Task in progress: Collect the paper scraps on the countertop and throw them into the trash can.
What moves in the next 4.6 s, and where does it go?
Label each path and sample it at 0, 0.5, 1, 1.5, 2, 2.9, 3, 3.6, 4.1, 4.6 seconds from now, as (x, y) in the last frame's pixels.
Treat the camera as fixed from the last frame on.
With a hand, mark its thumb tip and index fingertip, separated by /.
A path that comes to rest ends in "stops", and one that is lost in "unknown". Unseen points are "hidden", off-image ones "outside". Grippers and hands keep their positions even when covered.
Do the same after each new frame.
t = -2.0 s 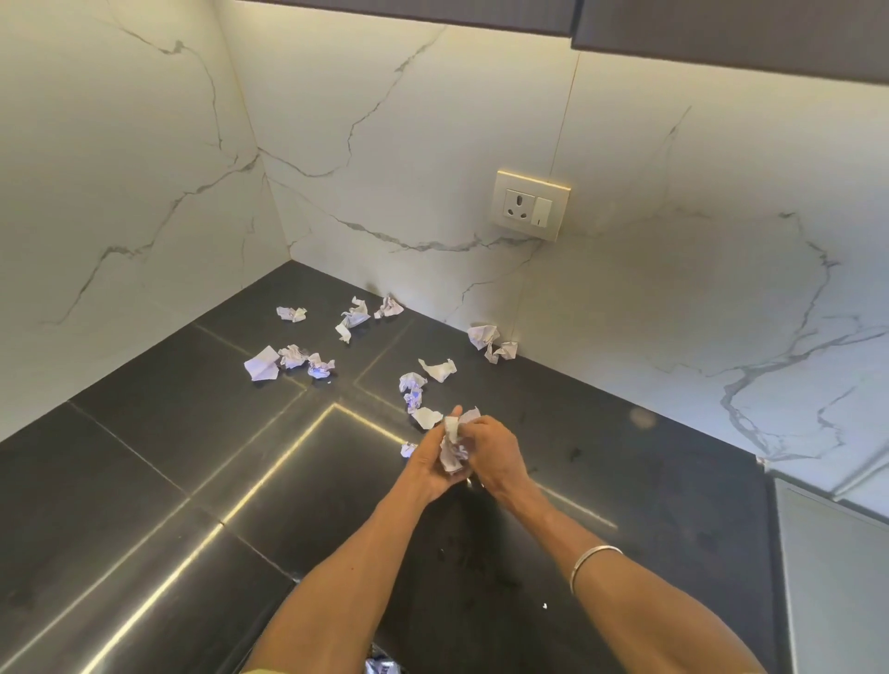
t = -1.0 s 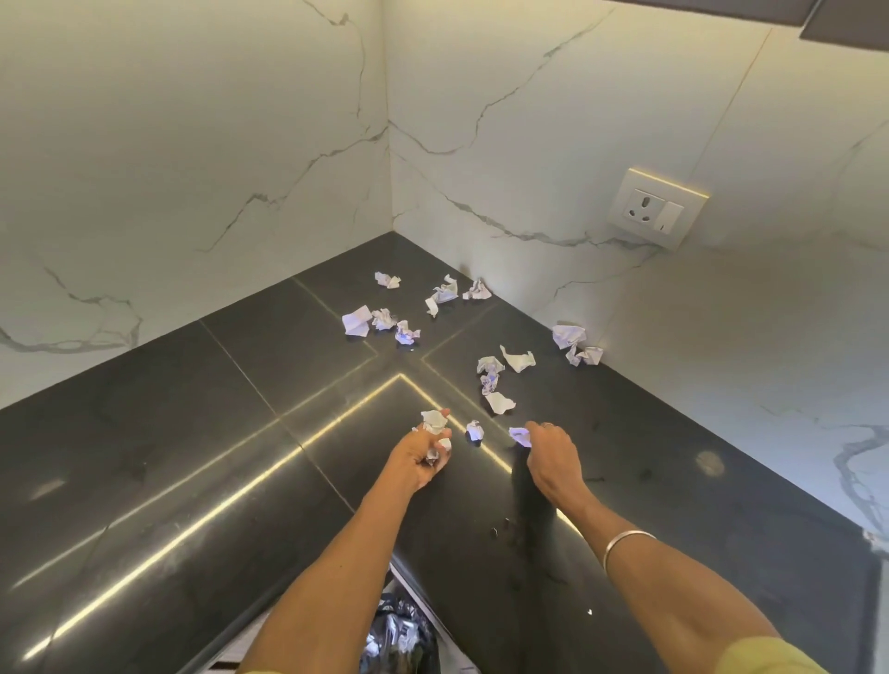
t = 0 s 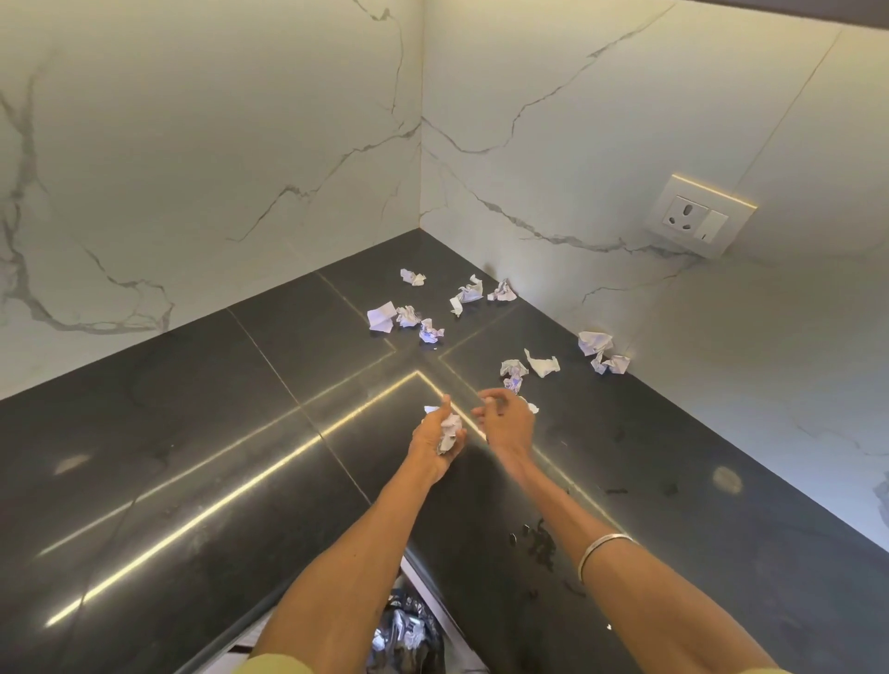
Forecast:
bunch of crumpled paper scraps: (447, 431) (453, 436) (463, 432) (466, 425) (462, 419) (439, 419) (439, 422) (403, 493) (330, 634) (321, 673)
crumpled white paper scrap: (513, 368) (513, 368) (513, 368) (513, 368) (513, 368) (500, 389) (502, 398) (455, 478) (372, 604) (367, 653)
left hand: (454, 398)/(458, 416) (459, 408)/(468, 419) (487, 412)/(476, 415) (491, 415)/(476, 414) (484, 404)/(472, 406) (460, 406)/(447, 407) (460, 408)/(448, 410) (427, 482)/(415, 478) (352, 614)/(341, 617) (345, 662)/(335, 664)
right hand: (488, 405)/(478, 401) (477, 426)/(480, 412) (493, 404)/(484, 408) (542, 412)/(533, 401) (485, 396)/(482, 388) (502, 395)/(498, 396) (505, 401)/(500, 404) (458, 480)/(453, 485) (366, 608)/(371, 607) (362, 655)/(371, 653)

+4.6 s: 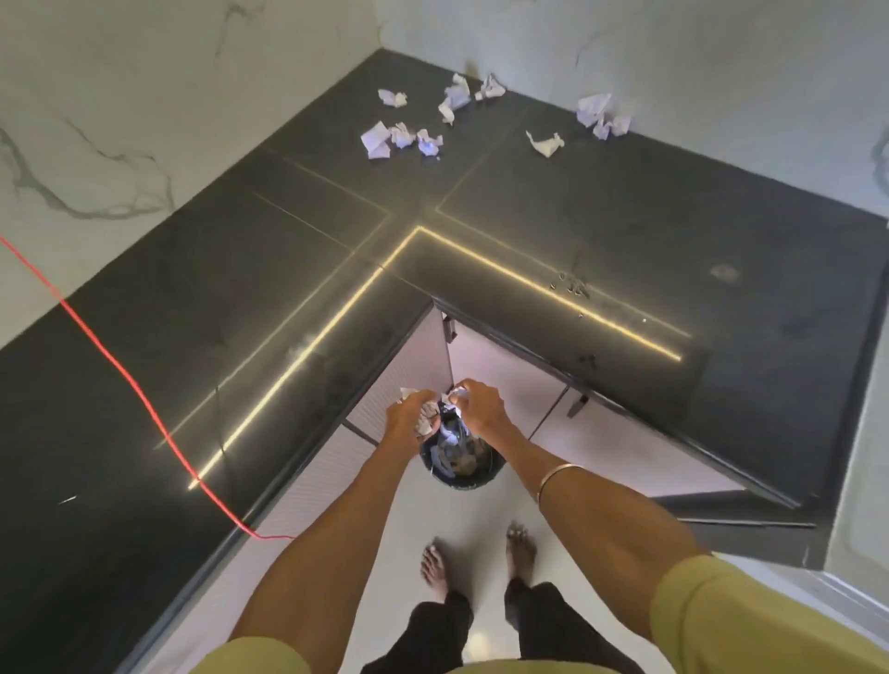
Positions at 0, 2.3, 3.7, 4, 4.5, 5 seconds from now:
bunch of crumpled paper scraps: (424, 414) (452, 453) hidden hidden hidden hidden
curled white paper scrap: (546, 145) (546, 145) (546, 145) (546, 145) (546, 141) (520, 140)
crumpled white paper scrap: (611, 126) (611, 126) (611, 126) (611, 126) (612, 132) (551, 122)
left hand: (440, 400)/(433, 405) (449, 409)/(452, 418) (533, 185)/(528, 172) (550, 147)/(526, 112) (545, 137)/(542, 142) (513, 127)/(525, 122)
right hand: (451, 394)/(457, 397) (465, 416)/(474, 424) (595, 169)/(597, 157) (583, 147)/(626, 116) (604, 135)/(613, 132) (549, 123)/(556, 114)

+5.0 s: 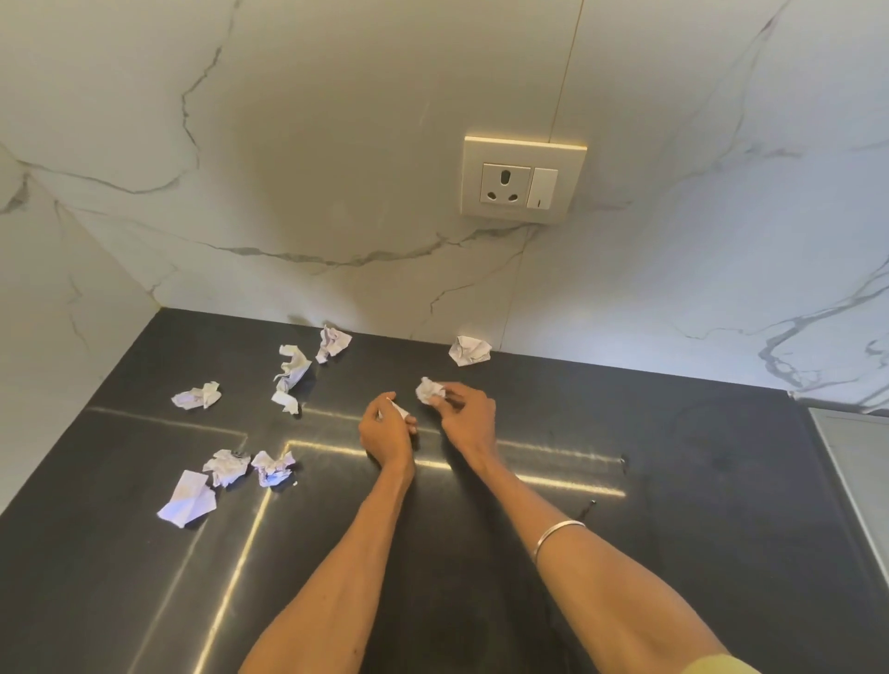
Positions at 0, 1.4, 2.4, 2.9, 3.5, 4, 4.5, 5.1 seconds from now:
curled white paper scrap: (399, 411) (365, 433) hidden hidden hidden hidden hidden hidden
crumpled white paper scrap: (469, 350) (363, 400) (215, 575) (216, 579) (185, 597) (180, 594) (175, 600) hidden
folded white paper scrap: (187, 499) (187, 499) (187, 499) (187, 499) (187, 499) (179, 503) (181, 504) (164, 602)
left hand: (386, 408)/(397, 394) (348, 415)/(367, 410) (200, 546)/(206, 561) (186, 530)/(217, 522) (179, 561)/(181, 562) (172, 561)/(173, 564) (165, 567)/(170, 569) (158, 585)/(165, 586)
right hand: (430, 399)/(433, 380) (366, 404)/(365, 409) (283, 495)/(274, 498) (206, 546)/(210, 560) (225, 503)/(209, 480) (187, 523)/(157, 501) (196, 518)/(193, 522) (189, 616)/(201, 593)

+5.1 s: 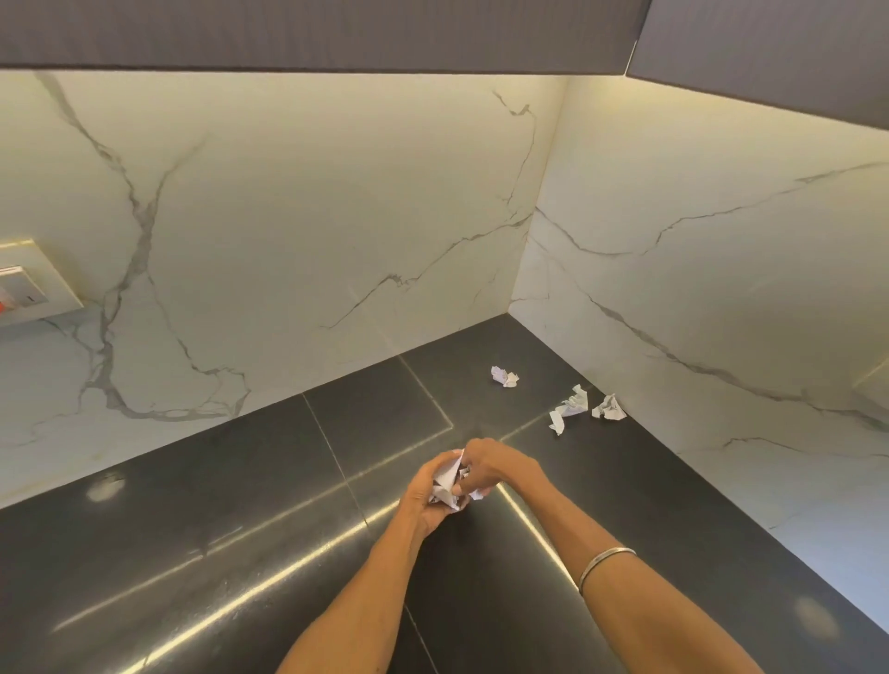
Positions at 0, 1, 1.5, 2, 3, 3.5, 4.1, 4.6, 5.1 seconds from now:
small crumpled paper scrap: (504, 377) (504, 377) (493, 384) (467, 434) hidden hidden hidden hidden hidden
long crumpled paper scrap: (569, 407) (569, 407) (569, 407) (569, 407) (569, 407) (562, 401) (560, 406) (532, 430) (526, 470)
left hand: (463, 459)/(464, 464) (469, 446)/(461, 437) (462, 440)/(456, 432) (455, 437)/(456, 433) (503, 449)/(496, 451) (494, 440)/(488, 442) (494, 440)/(488, 441) (497, 447)/(495, 454) (547, 473)/(547, 476)
right hand: (456, 493)/(468, 487) (517, 414)/(518, 402) (499, 400)/(494, 380) (465, 438)/(465, 433) (558, 439)/(546, 413) (565, 427)/(557, 419) (554, 407)/(561, 413) (521, 442)/(528, 438) (530, 482)/(538, 484)

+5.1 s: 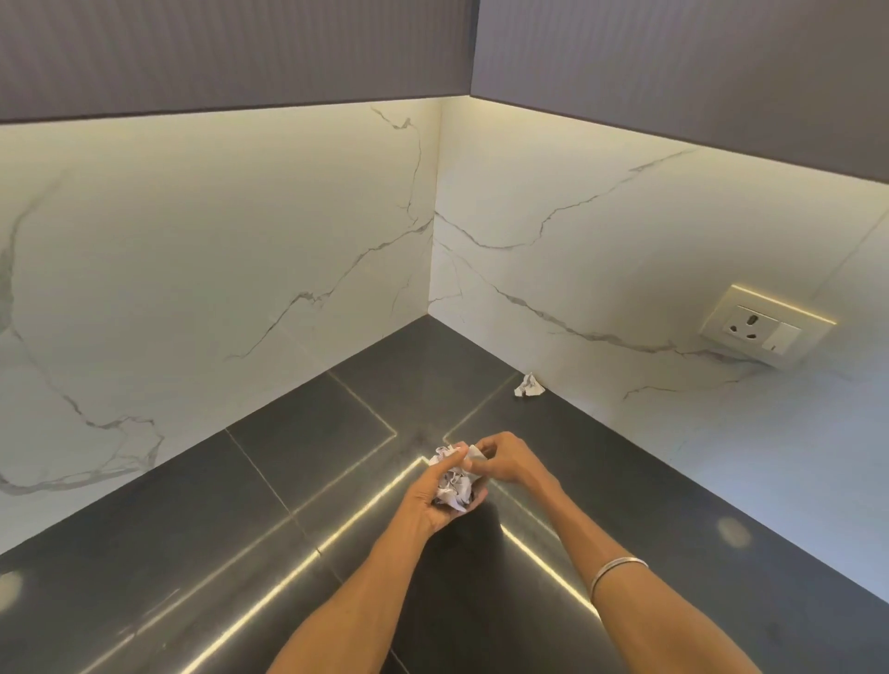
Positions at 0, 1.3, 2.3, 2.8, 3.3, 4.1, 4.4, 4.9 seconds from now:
long crumpled paper scrap: (460, 456) (471, 427) (407, 419) (398, 437) (412, 453) (462, 553) (483, 634) outside
crumpled white paper scrap: (529, 386) (529, 386) (499, 405) (438, 454) (495, 455) (516, 564) (525, 642) outside
left hand: (475, 453)/(477, 456) (479, 435)/(479, 438) (415, 424)/(413, 429) (405, 443)/(405, 448) (420, 460)/(415, 462) (468, 569)/(467, 561) (499, 659)/(491, 639) outside
right hand: (463, 465)/(472, 466) (505, 428)/(495, 427) (500, 409)/(490, 396) (433, 458)/(434, 450) (495, 459)/(489, 456) (516, 536)/(511, 544) (530, 615)/(523, 637) outside

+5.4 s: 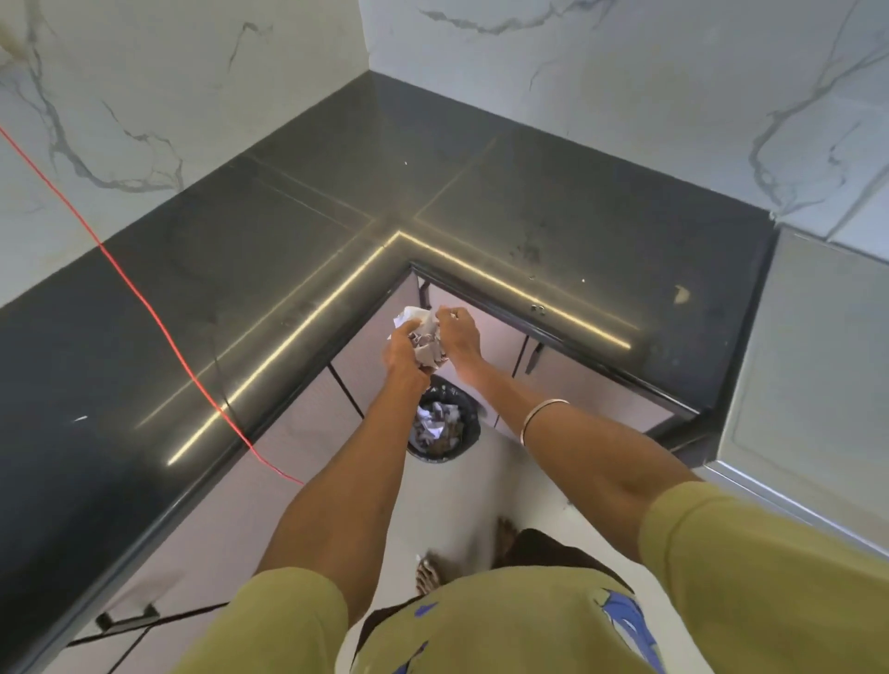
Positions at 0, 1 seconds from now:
long crumpled paper scrap: (414, 321) (426, 410)
left hand: (424, 323)/(422, 330) (431, 408)/(429, 417)
right hand: (444, 311)/(441, 316) (445, 405)/(440, 412)

